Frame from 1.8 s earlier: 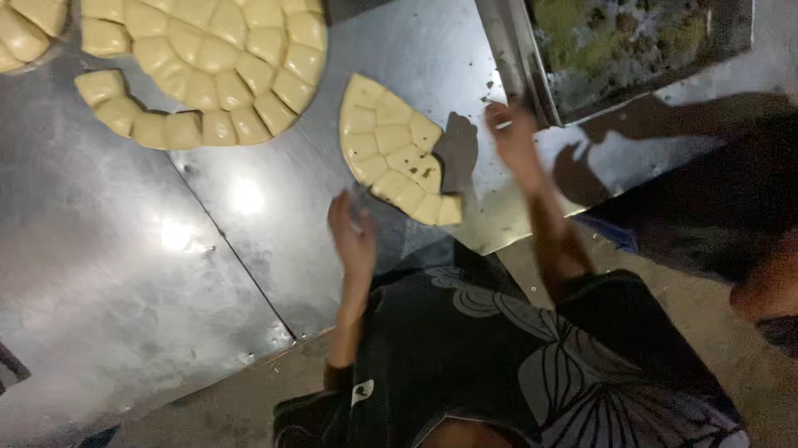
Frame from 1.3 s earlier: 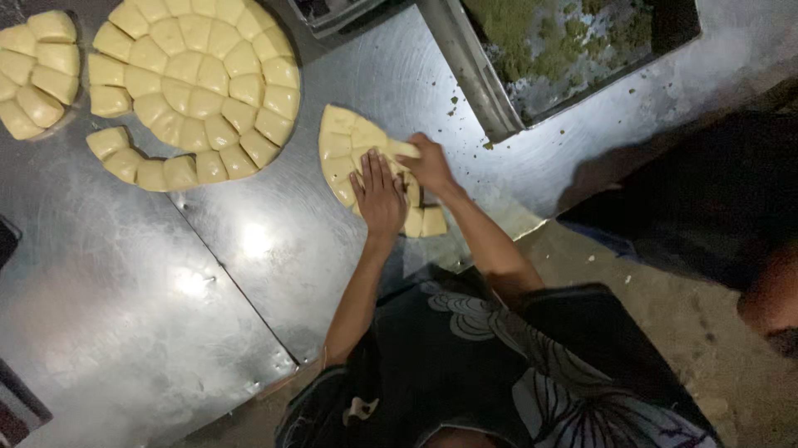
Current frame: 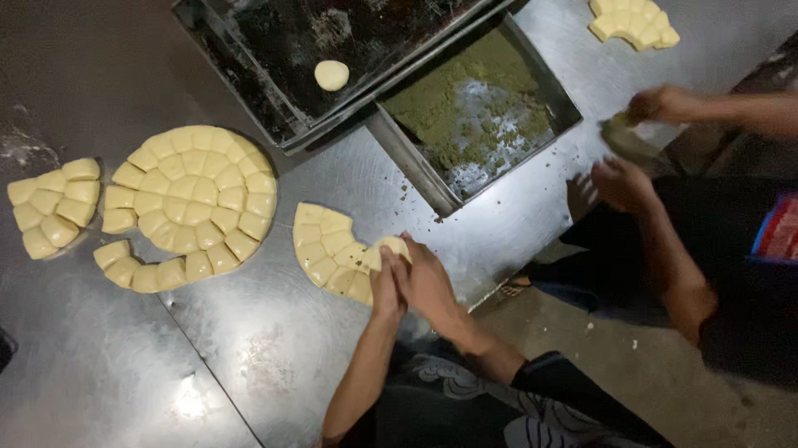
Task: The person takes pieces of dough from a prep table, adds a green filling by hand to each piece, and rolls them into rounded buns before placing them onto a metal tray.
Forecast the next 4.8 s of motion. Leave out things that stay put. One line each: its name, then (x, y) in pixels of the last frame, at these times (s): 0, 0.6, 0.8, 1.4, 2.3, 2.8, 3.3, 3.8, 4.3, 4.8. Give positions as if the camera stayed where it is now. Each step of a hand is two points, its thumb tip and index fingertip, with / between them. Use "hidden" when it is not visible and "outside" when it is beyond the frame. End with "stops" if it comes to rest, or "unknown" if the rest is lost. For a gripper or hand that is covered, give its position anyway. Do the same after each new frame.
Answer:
pale dough piece / bun: (389, 251) (389, 239) (377, 257) (361, 251) (399, 157) (438, 142) (424, 138) (431, 147) (431, 147) (418, 150)
clump of green filling: hidden hidden hidden hidden (463, 143) (448, 137) (434, 136) (438, 146) (436, 150) (417, 153)
left hand: (381, 250)/(397, 238) (386, 244)/(384, 232) (379, 249)/(372, 242) (352, 253)/(358, 245) (384, 152)/(397, 149) (430, 134)/(443, 137) (426, 134)/(431, 131) (434, 147)/(437, 141) (431, 144)/(437, 139) (416, 151)/(424, 150)
right hand: (396, 262)/(409, 239) (434, 202)/(432, 169) (472, 115)/(460, 85) (464, 128)/(462, 109) (479, 133)/(468, 137) (451, 143)/(453, 129) (440, 151)/(436, 127) (449, 130)/(448, 120) (452, 137)/(447, 130) (434, 169)/(426, 152)

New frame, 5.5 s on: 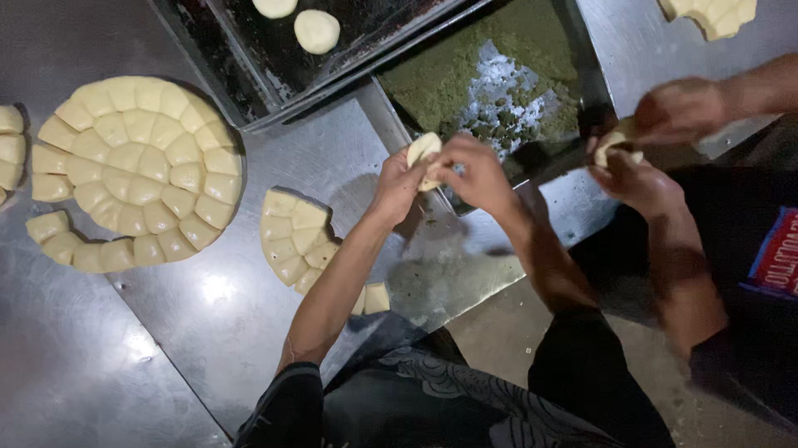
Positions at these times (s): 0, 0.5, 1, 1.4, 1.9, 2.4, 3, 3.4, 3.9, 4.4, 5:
pale dough piece / bun: (425, 158) (406, 153) (412, 162) (400, 174) (415, 192) (406, 189) (403, 165) (382, 173) (387, 194) (403, 195) (374, 179)
left hand: (428, 154)/(437, 150) (406, 149)/(415, 145) (413, 164)/(416, 148) (403, 167)/(411, 163) (421, 195)/(424, 183) (407, 182)/(416, 179) (386, 172)/(380, 149) (399, 178)/(398, 163) (394, 190)/(400, 178) (413, 197)/(397, 171) (374, 174)/(385, 160)
right hand: (432, 174)/(437, 163) (425, 181)/(422, 170) (420, 158)/(433, 150) (420, 193)/(417, 187) (418, 180)/(413, 158) (412, 177)/(409, 166) (417, 178)/(410, 161) (408, 201)/(398, 165) (407, 212)/(392, 190) (399, 183)/(384, 167) (400, 203)/(382, 181)

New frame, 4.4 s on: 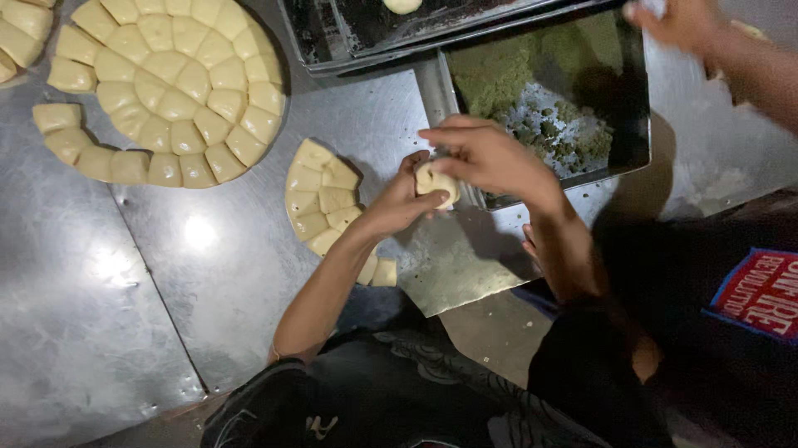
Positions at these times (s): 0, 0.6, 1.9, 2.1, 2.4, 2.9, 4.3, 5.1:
pale dough piece / bun: (436, 184) (412, 161) (463, 257) (468, 266) (464, 261) hidden outside outside
round pale dough bun: (403, 4) (403, 4) (403, 4) (403, 4) (403, 4) (403, 4) outside (396, 5)
left hand: (444, 188)/(430, 160) (411, 157)/(423, 146) (340, 298)/(350, 284) (328, 302)/(343, 290) (321, 287)/(335, 278) (249, 268)/(264, 255) (220, 269)/(239, 256) (189, 281)/(206, 266)
right hand: (438, 171)/(426, 151) (433, 191)/(422, 165) (466, 237)/(507, 227) (485, 258)/(510, 244) (452, 261)/(467, 243) outside (344, 18)/outside outside

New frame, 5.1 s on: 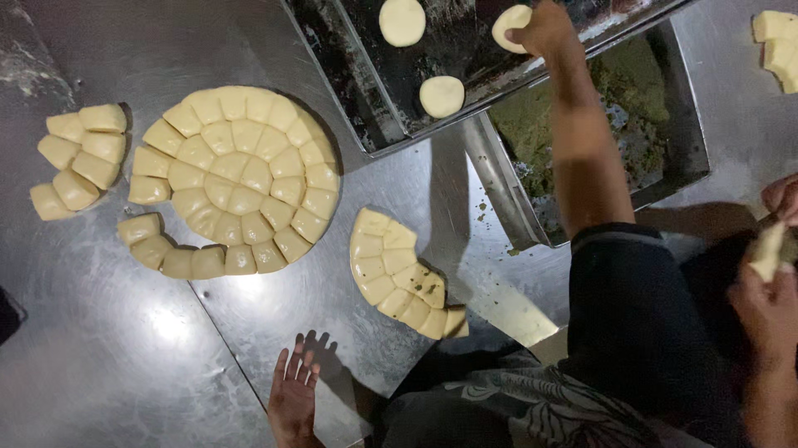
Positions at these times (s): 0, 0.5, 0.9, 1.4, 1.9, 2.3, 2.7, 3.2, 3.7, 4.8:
pale dough piece / bun: (514, 29) (508, 38) (519, 43) (536, 50) (559, 60) stops
pale dough piece / bun: (399, 236) (399, 236) (399, 236) (417, 224) (434, 215) (434, 219) (501, 231) (514, 270) hidden (467, 258)
left hand: (278, 370)/(288, 349) (284, 362)/(295, 345) (297, 349)/(301, 324) (425, 259)/(399, 240) (424, 255)/(396, 232) (415, 252)/(398, 233) (468, 244)/(448, 230) (482, 245)/(488, 249) (466, 260)/(473, 267) (454, 259)/(456, 248)
right hand: (508, 24)/outside (501, 31)/(525, 13) unknown

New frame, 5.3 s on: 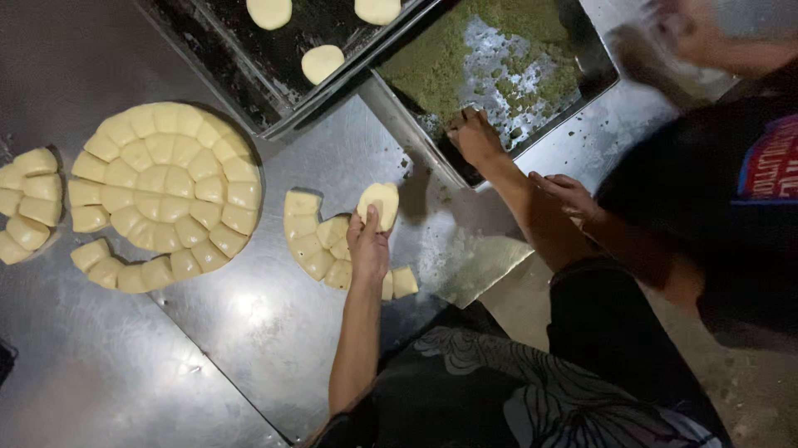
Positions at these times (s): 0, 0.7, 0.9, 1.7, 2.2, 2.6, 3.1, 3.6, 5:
pale dough piece / bun: (379, 205) (405, 149) (400, 156) (405, 171) (402, 184) (399, 186) (391, 199) (382, 204) (447, 96)
clump of green filling: hidden hidden hidden hidden hidden hidden hidden (475, 88) (459, 92)
left hand: (371, 205)/(374, 194) (393, 146)/(402, 141) (389, 149)/(399, 143) (394, 166)/(403, 159) (390, 181)/(398, 176) (389, 183)/(397, 177) (380, 197)/(389, 189) (372, 202)/(378, 194) (442, 89)/(453, 95)
right hand: (451, 135)/(450, 119) (447, 150)/(430, 132) (458, 149)/(450, 134) (495, 137)/(463, 138) (472, 139)/(467, 124) (474, 147)/(465, 131) (476, 144)/(472, 134) (480, 105)/(477, 78) (460, 99)/(455, 79)

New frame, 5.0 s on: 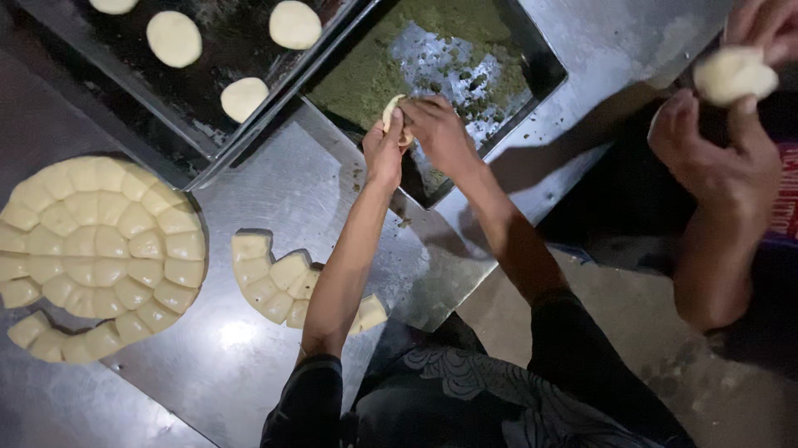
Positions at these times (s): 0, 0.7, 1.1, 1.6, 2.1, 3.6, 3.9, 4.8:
pale dough piece / bun: (397, 119) (389, 120) (403, 127) (385, 115) (388, 123) (380, 178) (379, 184) (368, 196)
clump of green filling: (408, 119) (390, 114) (405, 122) hidden hidden hidden hidden hidden
left hand: (391, 110)/(404, 113) (386, 114)/(389, 104) (401, 124)/(406, 115) (383, 113)/(390, 108) (376, 119)/(394, 117) (387, 183)/(393, 171) (383, 180)/(388, 167) (359, 189)/(369, 178)
right hand: (409, 126)/(401, 108) (415, 113)/(415, 101) (409, 112)/(401, 100) (407, 141)/(391, 110) (402, 146)/(392, 132) (392, 183)/(383, 181) (402, 195)/(378, 187) (390, 215)/(372, 203)

